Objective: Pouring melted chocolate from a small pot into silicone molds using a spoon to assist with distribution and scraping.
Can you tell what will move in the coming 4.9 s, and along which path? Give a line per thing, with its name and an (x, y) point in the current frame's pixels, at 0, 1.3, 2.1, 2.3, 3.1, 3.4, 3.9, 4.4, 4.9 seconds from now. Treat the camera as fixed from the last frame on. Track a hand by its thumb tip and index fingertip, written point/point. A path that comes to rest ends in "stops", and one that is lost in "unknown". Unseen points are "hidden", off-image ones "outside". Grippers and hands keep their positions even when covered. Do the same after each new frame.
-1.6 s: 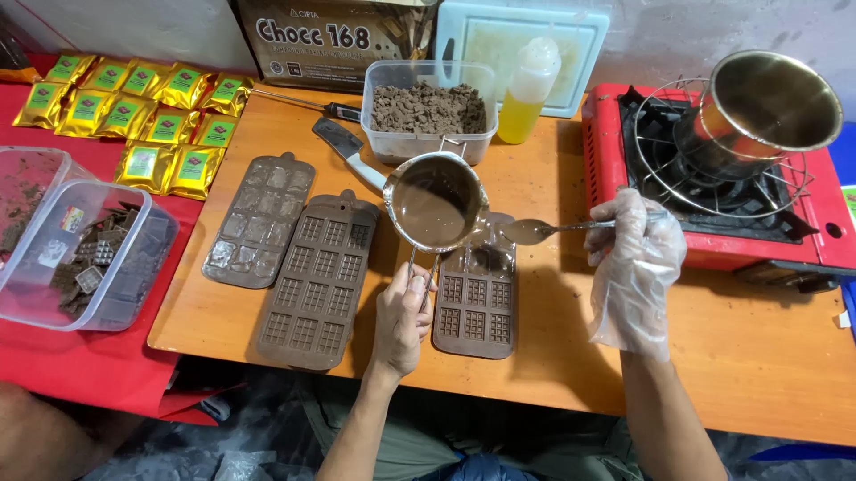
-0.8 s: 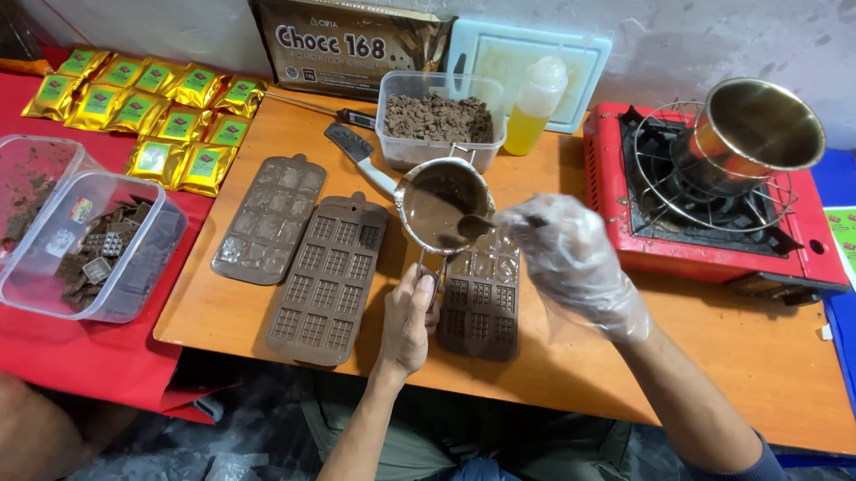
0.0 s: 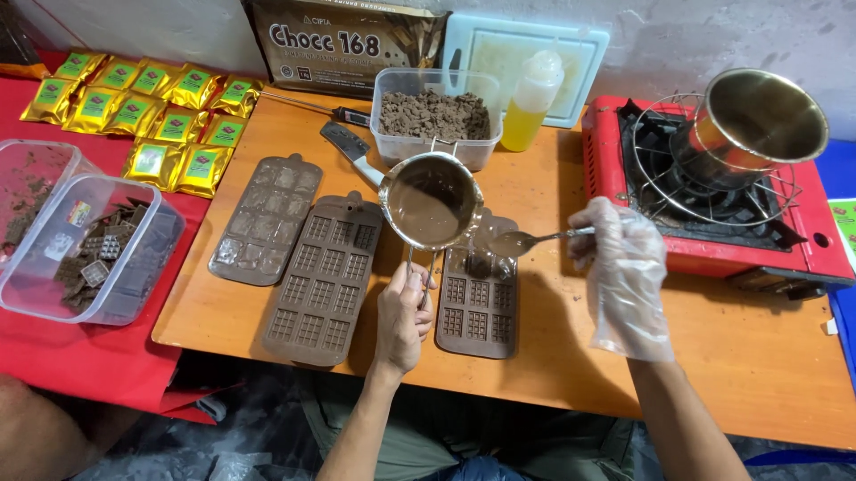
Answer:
metal spoon: (551, 237) (485, 211) (516, 272) (509, 272) (491, 273) (492, 273) (492, 272) (489, 268) (487, 267)
right hand: (582, 206)/(577, 224) (503, 180)/(495, 200) (546, 230)/(534, 254) (537, 232)/(522, 257) (513, 240)/(502, 261) (509, 238)/(498, 259) (510, 232)/(499, 254) (509, 237)/(497, 261) (505, 236)/(495, 260)

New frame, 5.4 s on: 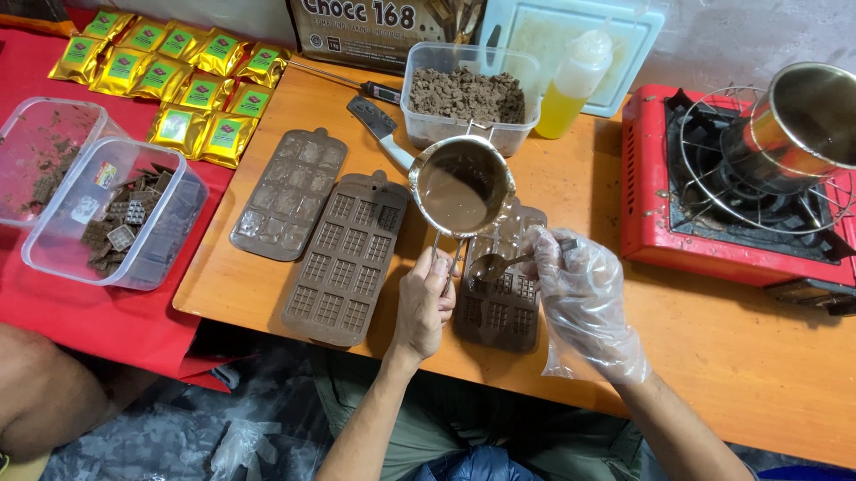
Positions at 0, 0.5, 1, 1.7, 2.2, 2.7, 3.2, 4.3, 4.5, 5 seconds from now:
metal spoon: (518, 259) (529, 260) (555, 256) (511, 204) (507, 205) (509, 206) (554, 236) (551, 271) stops
right hand: (541, 226)/(526, 252) (561, 226)/(545, 251) (601, 228)/(586, 243) (536, 172)/(519, 193) (532, 174)/(521, 191) (539, 172)/(528, 189) (599, 197)/(590, 217) (579, 233)/(564, 257) (579, 231)/(563, 257) (574, 228)/(559, 254)

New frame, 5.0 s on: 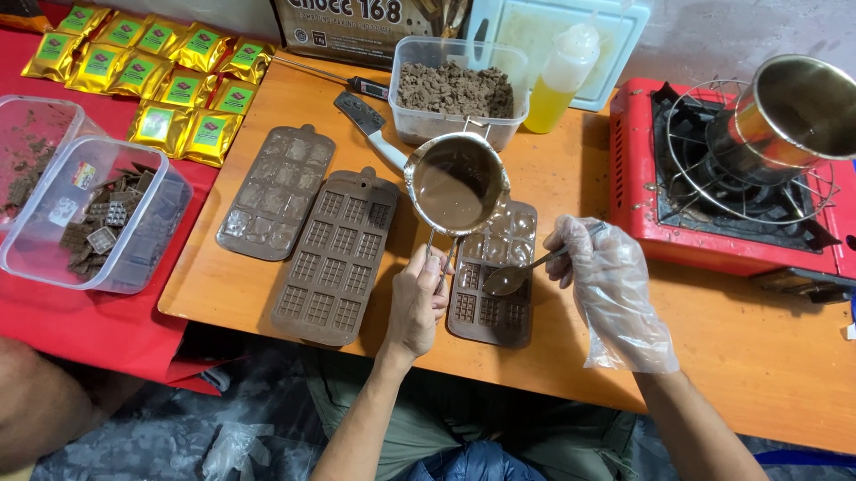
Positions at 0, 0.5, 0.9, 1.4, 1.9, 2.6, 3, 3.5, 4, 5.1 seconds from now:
metal spoon: (538, 262) (534, 261) (535, 261) (535, 258) (534, 256) (534, 256) (542, 258) (564, 258) (546, 190) (507, 204)
right hand: (563, 222)/(549, 248) (561, 217)/(546, 245) (559, 214)/(545, 243) (558, 214)/(546, 244) (560, 214)/(548, 241) (559, 219)/(547, 245) (566, 222)/(555, 248) (597, 216)/(585, 243) (587, 161)/(574, 171) (546, 161)/(533, 182)

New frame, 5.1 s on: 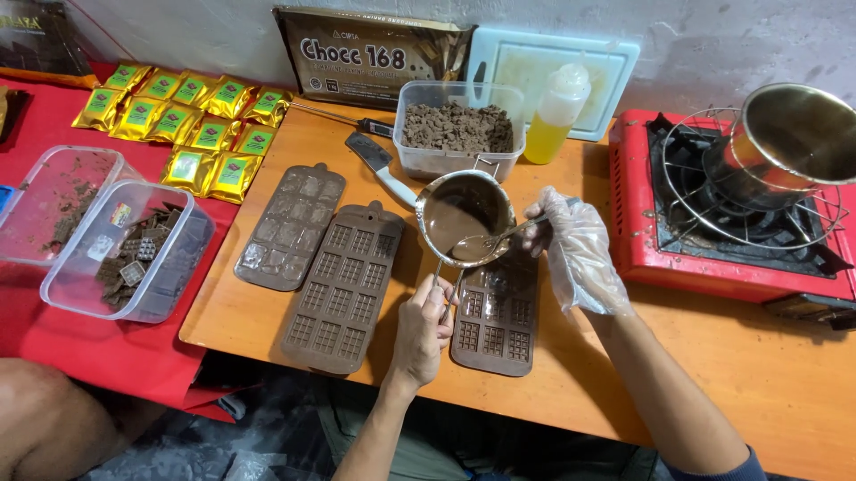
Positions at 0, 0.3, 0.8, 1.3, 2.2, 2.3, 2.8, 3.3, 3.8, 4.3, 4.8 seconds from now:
metal spoon: (506, 234) (513, 236) (563, 279) (575, 297) (567, 295) (567, 295) (566, 293) (565, 290) (564, 290) (573, 290) (592, 296)
right hand: (541, 193)/(529, 212) (547, 191)/(536, 215) (593, 239)/(591, 260) (601, 266)/(589, 282) (588, 262)/(579, 280) (589, 262)/(578, 279) (596, 254)/(579, 276) (593, 254)/(578, 273) (593, 259)/(579, 277) (606, 253)/(588, 276) (631, 271)/(620, 282)

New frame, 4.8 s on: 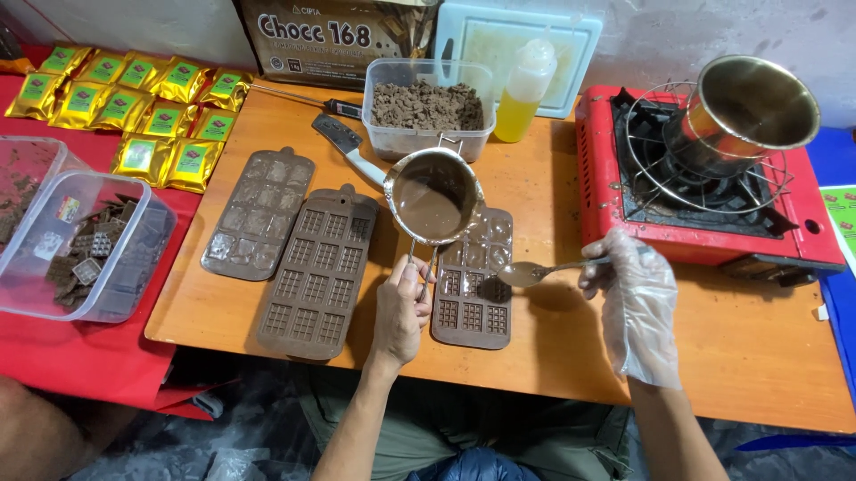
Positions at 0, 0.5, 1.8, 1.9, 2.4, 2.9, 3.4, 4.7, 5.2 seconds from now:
metal spoon: (564, 266) (554, 228) (491, 207) (491, 209) (490, 206) (494, 207) (499, 213) (492, 235) (500, 284)
right hand: (601, 240)/(591, 251) (590, 208)/(590, 221) (520, 178)/(506, 198) (517, 183)/(504, 199) (516, 179)/(506, 195) (528, 172)/(508, 198) (538, 170)/(523, 197) (519, 191)/(518, 209) (532, 242)/(522, 264)

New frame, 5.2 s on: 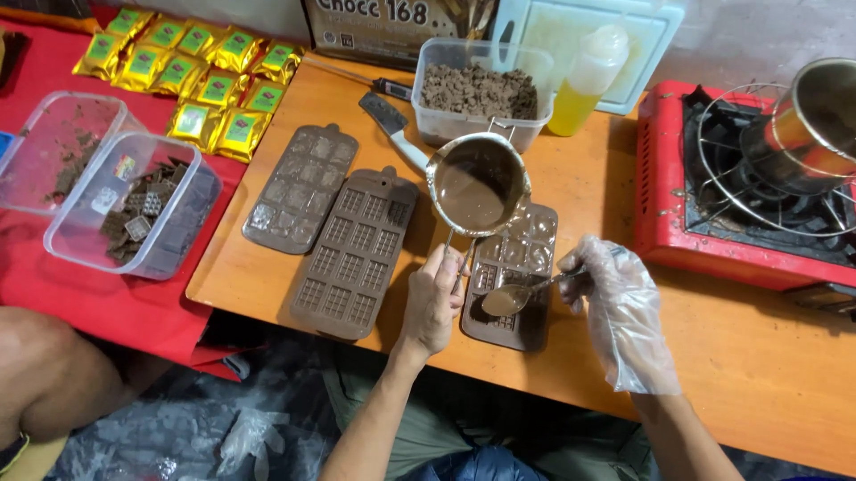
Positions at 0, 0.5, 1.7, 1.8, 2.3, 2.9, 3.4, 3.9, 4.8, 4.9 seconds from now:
metal spoon: (540, 286) (526, 292) (523, 294) (524, 294) (525, 293) (527, 287) (527, 287) (536, 284) (592, 210) (577, 193)
right hand: (581, 246)/(567, 268) (556, 255)/(548, 278) (540, 256)/(533, 282) (541, 255)/(533, 278) (542, 255)/(533, 278) (550, 250)/(539, 276) (553, 249)/(542, 274) (566, 248)/(553, 270) (646, 183)/(632, 203) (624, 163)/(605, 178)

